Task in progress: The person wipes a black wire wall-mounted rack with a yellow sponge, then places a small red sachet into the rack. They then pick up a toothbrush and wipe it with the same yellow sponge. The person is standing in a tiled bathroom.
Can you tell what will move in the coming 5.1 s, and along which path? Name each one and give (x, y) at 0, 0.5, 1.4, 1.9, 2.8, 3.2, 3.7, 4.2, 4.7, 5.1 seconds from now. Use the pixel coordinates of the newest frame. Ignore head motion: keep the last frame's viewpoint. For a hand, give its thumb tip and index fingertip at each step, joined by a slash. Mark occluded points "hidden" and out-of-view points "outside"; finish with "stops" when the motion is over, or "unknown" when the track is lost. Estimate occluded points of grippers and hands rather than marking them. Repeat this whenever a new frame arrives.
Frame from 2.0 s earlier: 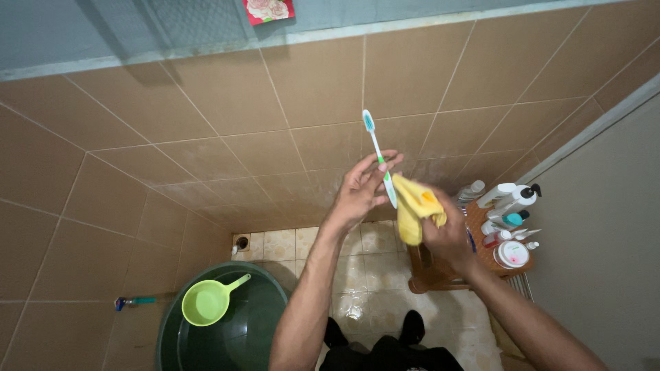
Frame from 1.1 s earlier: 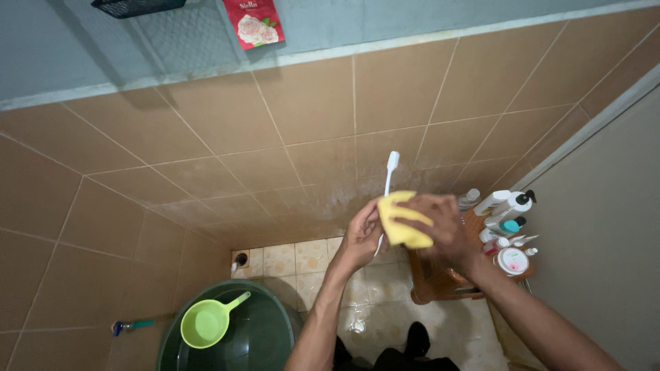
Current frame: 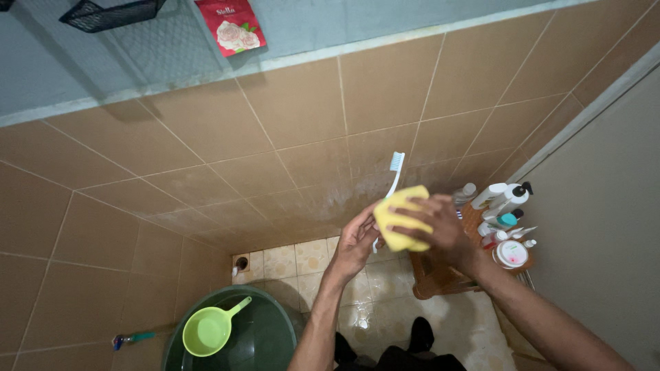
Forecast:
green and white toothbrush: (387, 199) (391, 198) (400, 203) (401, 200) (393, 187) stops
yellow sponge cloth: (403, 218) (415, 210) (427, 194) (430, 188) (404, 216) (406, 217) (412, 203) (409, 200) (408, 201) (411, 205)
left hand: (381, 226)/(384, 200) (383, 226)/(391, 204) (392, 225)/(400, 203) (391, 225)/(397, 201) (391, 229)/(393, 197) (389, 232)/(391, 201) (388, 231)/(388, 200) (389, 230)/(389, 202) (389, 231)/(391, 207) (384, 228)/(388, 202)
right hand: (402, 241)/(394, 222) (407, 238)/(400, 220) (416, 220)/(414, 198) (417, 217)/(411, 197) (403, 237)/(392, 219) (405, 240)/(392, 219) (403, 233)/(397, 209) (400, 225)/(396, 201) (403, 229)/(394, 205) (407, 234)/(396, 215)

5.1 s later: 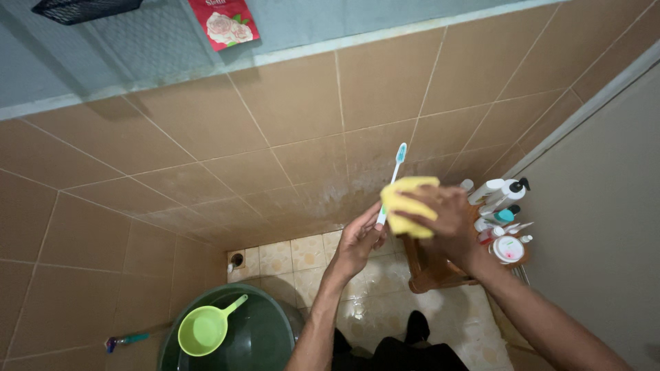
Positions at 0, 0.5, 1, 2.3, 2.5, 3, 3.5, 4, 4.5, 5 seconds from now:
yellow sponge cloth: (409, 206) (418, 209) (413, 226) (427, 210) (415, 226) (427, 204) (411, 216) (418, 206) (413, 222) (411, 229)
left hand: (382, 229)/(386, 202) (389, 231)/(392, 203) (387, 232)/(396, 203) (358, 215)/(395, 202) (357, 217)/(393, 204) (359, 215)/(395, 203) (354, 217)/(390, 204) (354, 216)/(390, 204) (352, 216)/(391, 202) (354, 222)/(389, 209)
right hand: (405, 236)/(394, 217) (410, 236)/(402, 216) (415, 246)/(400, 233) (419, 236)/(408, 220) (414, 249)/(402, 234) (413, 230)/(407, 214) (406, 228)/(399, 210) (406, 233)/(399, 215) (412, 248)/(400, 233) (410, 252)/(400, 231)

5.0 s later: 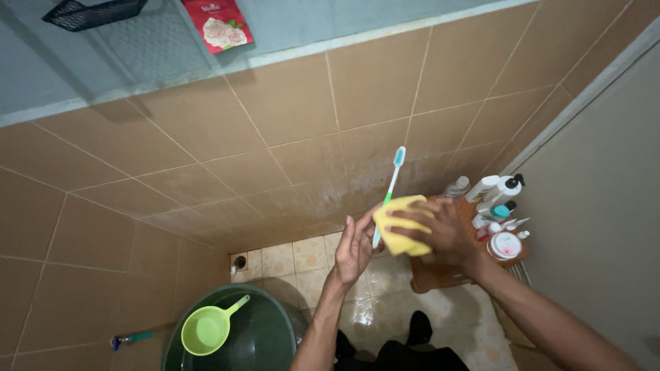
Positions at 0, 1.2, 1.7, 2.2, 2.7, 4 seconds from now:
green and white toothbrush: (389, 196) (404, 201) (407, 198) (409, 197) (410, 201) (404, 209)
yellow sponge cloth: (402, 225) (427, 209) (431, 213) (425, 222) (434, 204) (428, 219)
left hand: (347, 219)/(382, 206) (365, 225)/(397, 207) (364, 223)/(402, 204) (365, 224)/(401, 206) (369, 222)/(403, 208) (399, 232)/(407, 223)
right hand: (402, 247)/(391, 226) (414, 238)/(412, 215) (418, 245)/(416, 220) (419, 242)/(413, 217) (420, 231)/(420, 205) (422, 250)/(414, 225)

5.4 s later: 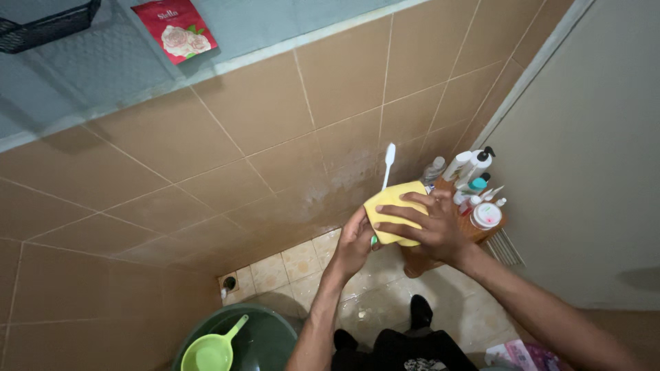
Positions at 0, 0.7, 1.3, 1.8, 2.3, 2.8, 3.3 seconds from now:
green and white toothbrush: (383, 192) (381, 220) (422, 235) (430, 238) (428, 235) (430, 234) (437, 234)
yellow sponge cloth: (397, 213) (446, 238) (502, 241) (486, 231) (480, 226) stops
left hand: (377, 220)/(387, 207) (377, 241)/(384, 232) (428, 251)/(429, 245) (434, 250)/(436, 243) (434, 248)/(435, 241) (435, 246)/(435, 239) (441, 248)/(441, 239)
right hand: (397, 236)/(384, 219) (450, 244)/(450, 224) (505, 239)/(508, 231) (490, 227)/(493, 229) (484, 225)/(494, 228) (484, 223)/(493, 232) (489, 228)/(496, 239)

